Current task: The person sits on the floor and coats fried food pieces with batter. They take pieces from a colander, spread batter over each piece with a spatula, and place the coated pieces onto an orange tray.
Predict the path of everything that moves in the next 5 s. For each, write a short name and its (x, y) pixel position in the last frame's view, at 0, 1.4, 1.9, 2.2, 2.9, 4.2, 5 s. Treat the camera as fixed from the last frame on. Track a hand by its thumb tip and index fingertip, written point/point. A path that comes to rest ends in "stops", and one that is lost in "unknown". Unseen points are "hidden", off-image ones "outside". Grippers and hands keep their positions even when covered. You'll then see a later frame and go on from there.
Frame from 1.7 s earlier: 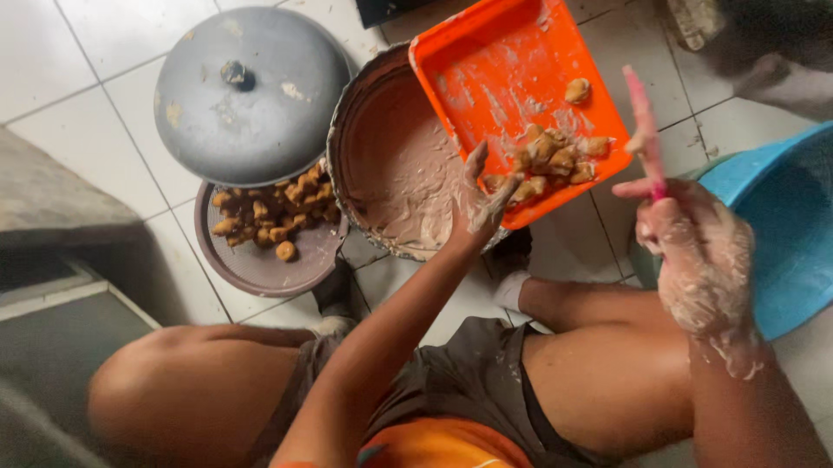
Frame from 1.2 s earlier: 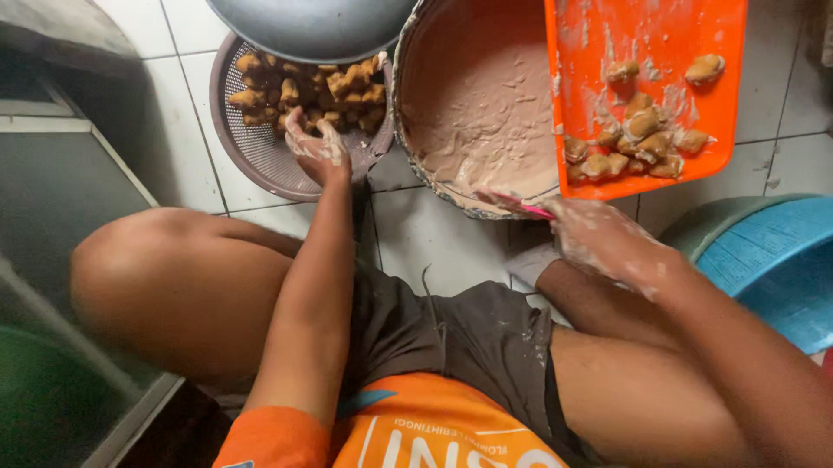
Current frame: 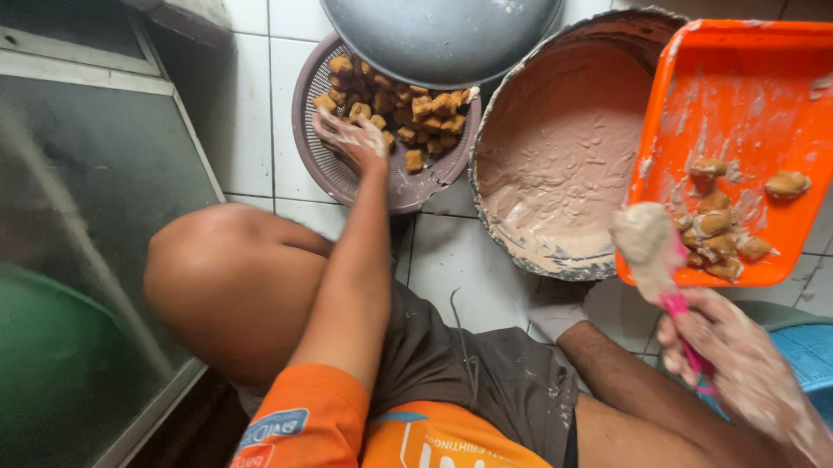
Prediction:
pink spatula: (668, 292) (763, 284) (775, 269) (809, 273) (706, 300) (662, 315) outside
fried tofu piece: (359, 113) (686, 320) (689, 299) (685, 284) (665, 252) (688, 266) (595, 232)
left hand: (358, 109)/(313, 96) (673, 327)/(657, 302) (662, 308)/(678, 285) (654, 282)/(656, 274) (662, 261)/(670, 258) (680, 267)/(717, 234) (619, 240)/(612, 225)
right hand: (683, 316)/(663, 310) (688, 337)/(723, 315) (711, 323)/(724, 298) (738, 325)/(741, 305) (725, 346)/(738, 320) (696, 366)/(724, 351) outside

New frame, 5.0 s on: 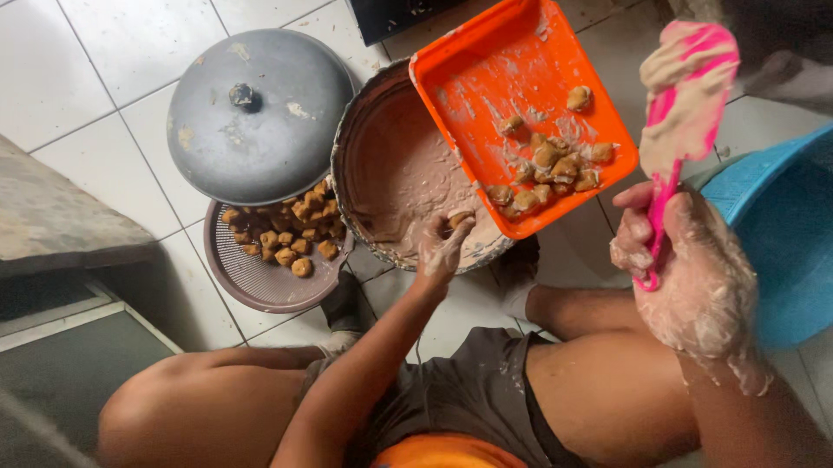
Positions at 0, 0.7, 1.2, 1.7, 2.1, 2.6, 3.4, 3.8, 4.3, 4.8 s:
pink spatula: (672, 149) (544, 193) (434, 241) (419, 251) (497, 217) (569, 190) (530, 163) (535, 167) (490, 183) (490, 185)
fried tofu piece: hidden hidden hidden hidden hidden (293, 267) (498, 228) (506, 238) (449, 204) (417, 222)
left hand: (477, 216)/(471, 208) (351, 234)/(335, 235) (387, 263)/(387, 255) (390, 258)/(389, 251) (322, 240)/(301, 230) (310, 250)/(302, 246) (502, 235)/(506, 224) (496, 239)/(515, 232) (448, 218)/(451, 182) (429, 238)/(430, 174)
right hand: (688, 202)/(629, 209) (555, 238)/(543, 232) (444, 244)/(440, 232) (436, 259)/(429, 265) (518, 235)/(508, 233) (592, 221)/(580, 209) (522, 238)/(525, 207) (530, 235)/(529, 201) (532, 214)/(511, 209) (530, 211)/(533, 187)

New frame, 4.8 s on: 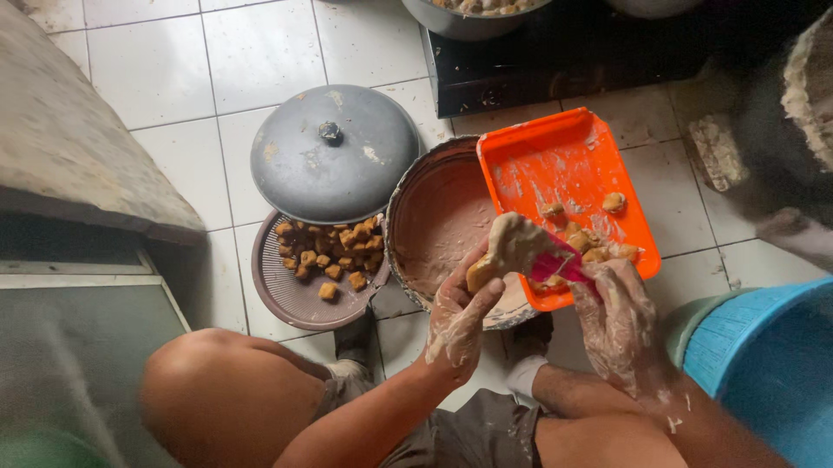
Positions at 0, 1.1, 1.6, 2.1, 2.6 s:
pink spatula: (547, 257) (528, 292) (507, 303) (711, 272) (646, 293)
fried tofu piece: (483, 272) (461, 243) (470, 298) (512, 294) hidden
left hand: (495, 286)/(499, 236) (459, 248)/(451, 233) (475, 300)/(465, 279) (523, 295)/(513, 287) (446, 274)/(438, 247)
right hand: (578, 287)/(584, 268) (557, 318)/(565, 297) (538, 329)/(524, 329) (730, 317)/(675, 325) (660, 336)/(636, 324)

